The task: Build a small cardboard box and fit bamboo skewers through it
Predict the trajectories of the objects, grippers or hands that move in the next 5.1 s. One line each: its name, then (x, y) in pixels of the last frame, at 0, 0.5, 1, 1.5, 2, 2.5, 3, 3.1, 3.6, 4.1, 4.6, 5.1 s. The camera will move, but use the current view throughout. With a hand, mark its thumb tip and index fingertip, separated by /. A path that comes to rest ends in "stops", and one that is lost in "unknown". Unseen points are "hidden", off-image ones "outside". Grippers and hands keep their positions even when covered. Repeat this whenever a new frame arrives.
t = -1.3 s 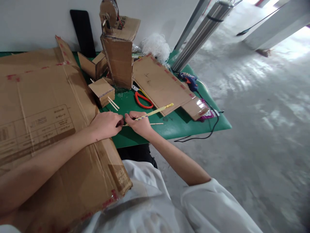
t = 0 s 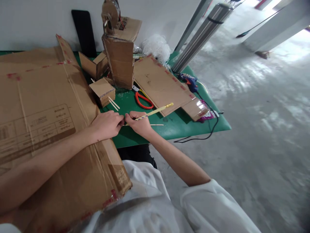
yellow pencil: (152, 113) (152, 113) (152, 113) (151, 113) (152, 113) (152, 113) (151, 113) (152, 113) (194, 143) (166, 133) (173, 121) (138, 125)
thin bamboo skewer: (143, 125) (143, 125) (143, 125) (143, 125) (143, 125) (143, 124) (143, 124) (143, 124) (149, 117) (154, 106) (151, 92) (131, 106)
left hand: (120, 123)/(119, 125) (120, 123)/(120, 125) (120, 123)/(119, 124) (120, 123)/(120, 124) (120, 124)/(119, 125) (120, 125)/(119, 125) (120, 124)/(119, 125) (120, 124)/(119, 125) (121, 119)/(121, 120) (122, 115)/(122, 116) (122, 122)/(122, 123) (109, 106)/(103, 83)
right hand: (126, 115)/(135, 123) (126, 114)/(135, 122) (126, 114)/(135, 122) (125, 114)/(135, 122) (125, 114)/(135, 122) (125, 114)/(135, 122) (125, 114)/(135, 122) (126, 114)/(135, 122) (190, 113)/(176, 114) (147, 110)/(142, 109) (149, 100)/(146, 101) (135, 110)/(134, 109)

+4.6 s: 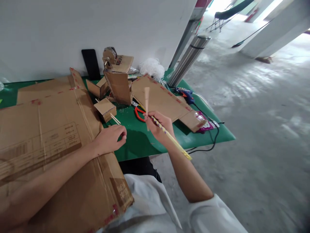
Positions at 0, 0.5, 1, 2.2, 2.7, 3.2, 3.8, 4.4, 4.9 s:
yellow pencil: (169, 135) (139, 138) (136, 139) (133, 140) stops
thin bamboo skewer: (147, 110) (131, 121) hidden hidden hidden hidden hidden (139, 130) (139, 130)
small cardboard box with skewers through it: (106, 109) (107, 110) (107, 108) (117, 118) (117, 119) (118, 119) (117, 119) (117, 120) (120, 122)
tall cardboard model with a wheel on top: (118, 80) (118, 80) (118, 80) (118, 80) (118, 80) (118, 80) (118, 80) (117, 81) (131, 64)
left hand: (124, 136)/(124, 137) (112, 122)/(107, 104) (108, 120)/(98, 97) (115, 131)/(106, 107) (116, 131)/(108, 108) (115, 133)/(110, 105) (114, 134)/(110, 106) (116, 138)/(107, 108) (116, 138)/(109, 110)
right hand: (145, 117)/(143, 117) (136, 125)/(135, 124) (129, 123)/(123, 122) (125, 130)/(118, 109) (124, 129)/(122, 103) (124, 128)/(121, 105) (123, 129)/(121, 104) (124, 103)/(125, 95) (130, 88)/(133, 86)

